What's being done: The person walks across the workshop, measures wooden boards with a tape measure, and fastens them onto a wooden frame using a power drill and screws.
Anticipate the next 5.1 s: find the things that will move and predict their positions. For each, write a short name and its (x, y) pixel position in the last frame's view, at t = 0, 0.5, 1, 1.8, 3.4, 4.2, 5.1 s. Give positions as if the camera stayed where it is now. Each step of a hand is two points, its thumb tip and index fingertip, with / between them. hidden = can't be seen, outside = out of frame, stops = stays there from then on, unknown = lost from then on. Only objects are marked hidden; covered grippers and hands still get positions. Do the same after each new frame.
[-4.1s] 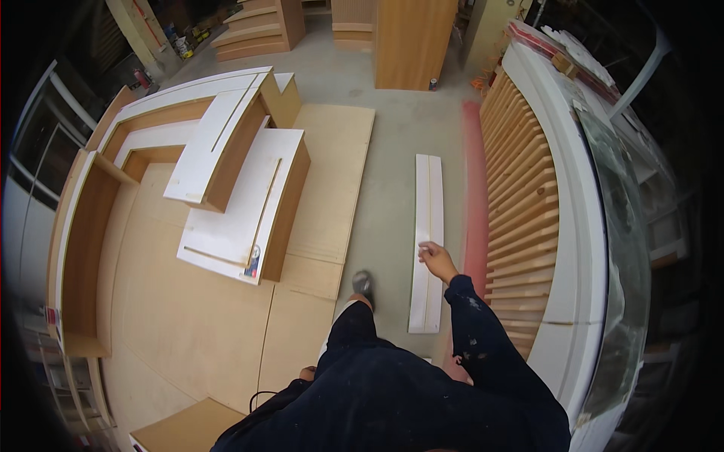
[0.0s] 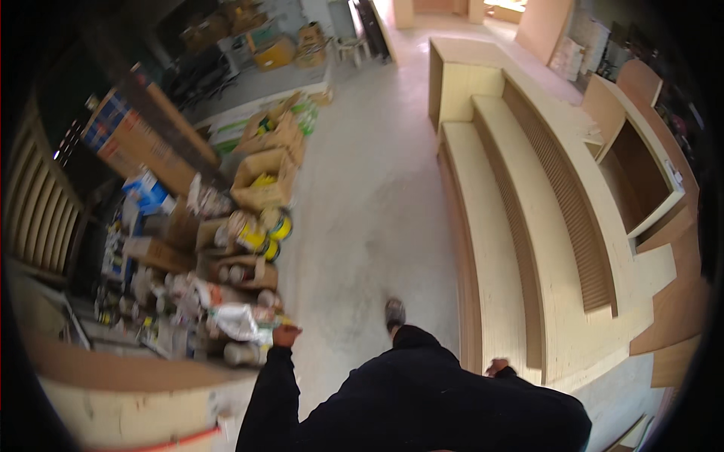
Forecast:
left hand: (312, 330)/(308, 330) (313, 281)/(312, 284) (367, 99)/(365, 99) (380, 76)/(379, 76) (432, 33)/(431, 34) (474, 14)/(474, 14) (491, 15)/(491, 16)
right hand: (494, 365)/(494, 365) (436, 195)/(436, 197) (440, 173)/(440, 179) (413, 58)/(416, 61) (470, 43)/(471, 46) outside (505, 24)/(507, 26)

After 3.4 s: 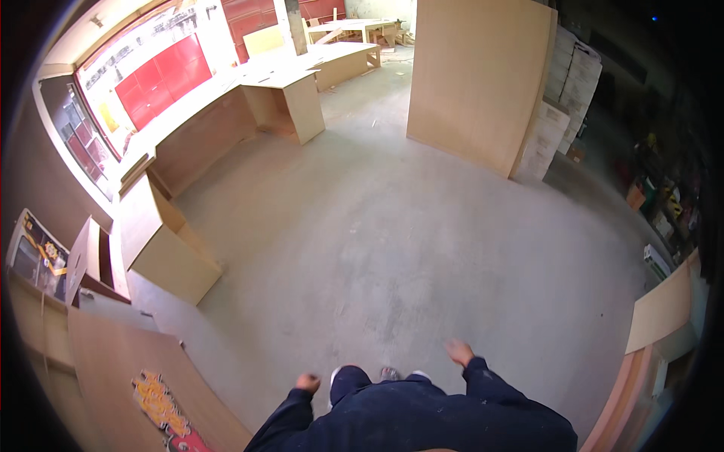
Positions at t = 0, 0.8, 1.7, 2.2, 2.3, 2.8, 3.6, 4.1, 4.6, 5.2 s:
left hand: (319, 379)/(317, 381) (338, 152)/(337, 153) (344, 104)/(345, 106) (350, 99)/(349, 102) (348, 102)/(346, 104) (376, 65)/(377, 67) (378, 74)/(376, 76) (395, 42)/(395, 43) (387, 51)/(387, 52) (398, 34)/(398, 35)
right hand: (447, 347)/(449, 346) (359, 50)/(351, 45) (394, 115)/(399, 118) (401, 87)/(402, 90) (401, 73)/(401, 76) (401, 65)/(403, 68) (411, 46)/(411, 48) (415, 47)/(417, 47) (416, 40)/(416, 41) (411, 33)/(412, 33)

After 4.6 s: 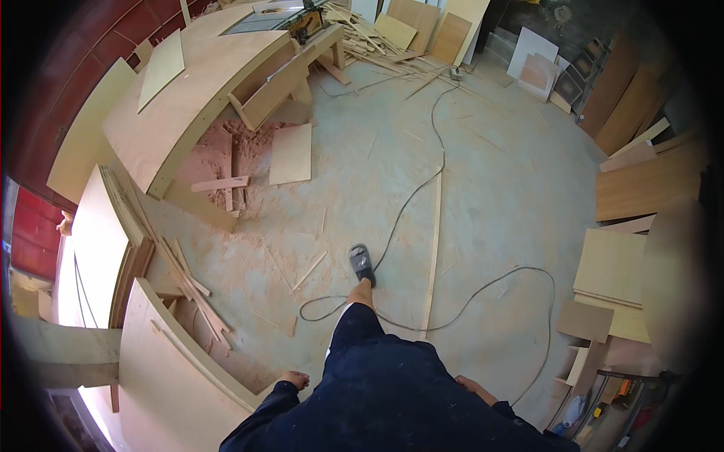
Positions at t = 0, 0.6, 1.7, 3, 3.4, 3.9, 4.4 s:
orange and black tape measure: hidden hidden (287, 76) (351, 202) (337, 320) outside outside
left hand: (309, 376)/(309, 378) (333, 114)/(337, 116) (292, 73)/(287, 80) (341, 198)/(351, 212) (348, 322)/(350, 319) outside outside
right hand: (451, 399)/(450, 387) (420, 204)/(421, 200) (379, 108)/(377, 115) (347, 215)/(356, 226) (343, 317)/(343, 332) outside outside

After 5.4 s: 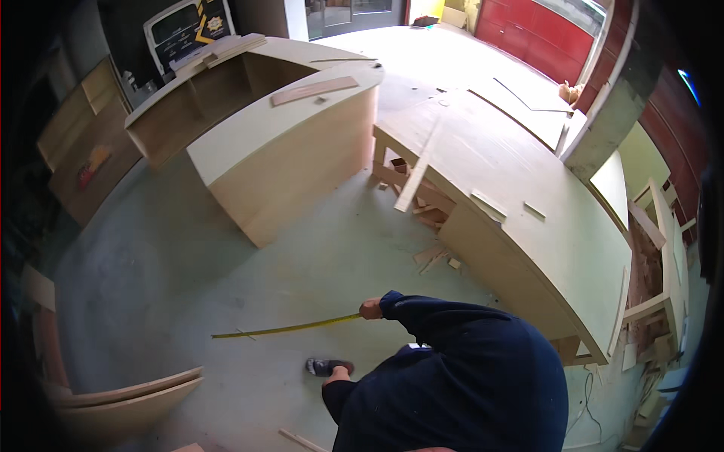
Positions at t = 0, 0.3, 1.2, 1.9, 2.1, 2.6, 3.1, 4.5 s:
orange and black tape measure: (366, 312) (319, 307) (158, 255) (133, 229) (108, 228) (89, 240) (75, 250) (53, 247)
left hand: (358, 437)/(365, 440) (233, 401)/(236, 398) (149, 338)/(150, 339) (122, 312)/(125, 313) (117, 314)/(121, 314) (66, 287)/(67, 287) (75, 314)/(78, 317) (50, 283)/(51, 285)
right hand: (368, 320)/(368, 320) (317, 313)/(320, 314) (155, 259)/(159, 259) (130, 235)/(133, 233) (107, 233)/(109, 230) (105, 251)/(108, 250) (74, 252)/(75, 251) (52, 249)/(54, 248)

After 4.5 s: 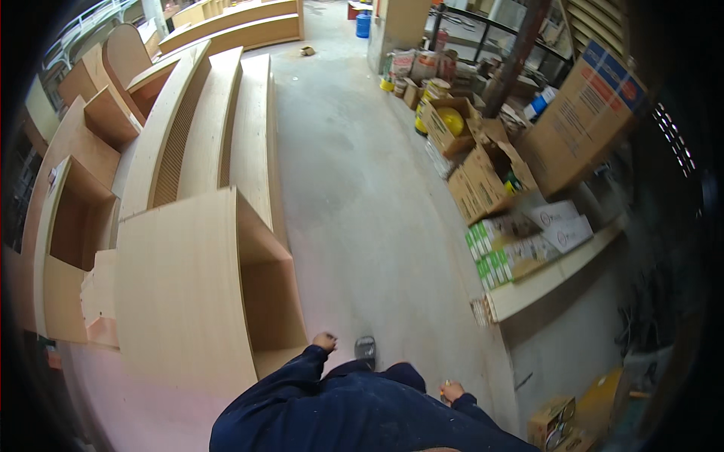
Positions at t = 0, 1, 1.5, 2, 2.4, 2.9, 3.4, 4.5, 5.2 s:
orange and black tape measure: (447, 391) (415, 135) (368, 73) (337, 39) (295, 34) (249, 33) (229, 45) (168, 58) (159, 49)
left hand: (339, 340)/(337, 340) (317, 176)/(315, 181) (311, 84)/(310, 87) (289, 80)/(288, 82) (261, 44)/(260, 46) (228, 61)/(229, 61) (187, 71)/(188, 72) (136, 84)/(137, 85) (131, 76)/(132, 76)
right hand: (439, 392)/(443, 391) (411, 136)/(412, 137) (391, 100)/(396, 103) (333, 40)/(337, 40) (325, 50)/(328, 53) (246, 34)/(248, 35) (225, 47)/(228, 47) (165, 59)/(168, 60) (157, 49)/(159, 51)

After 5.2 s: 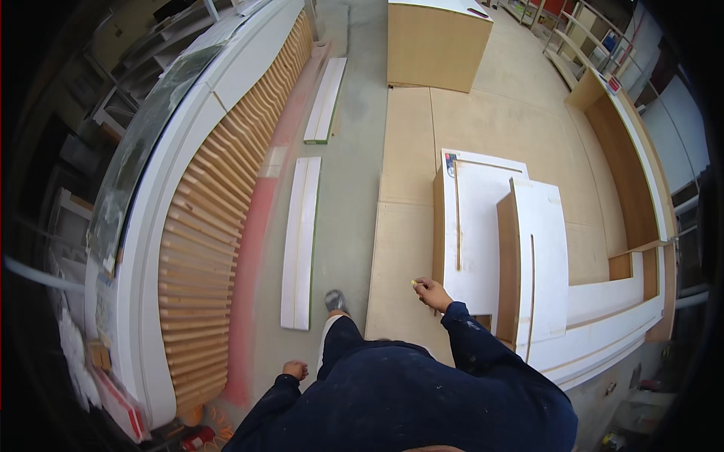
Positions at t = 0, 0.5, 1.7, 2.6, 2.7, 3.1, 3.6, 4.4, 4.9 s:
orange and black tape measure: (421, 287) (425, 241) (347, 20) outside outside outside outside outside outside
left hand: (302, 364)/(306, 362) (298, 206)/(301, 210) (346, 15)/(355, 18) outside outside outside outside outside outside
right hand: (415, 287)/(417, 286) (421, 237)/(421, 244) (354, 15)/(356, 17) outside outside outside outside outside outside

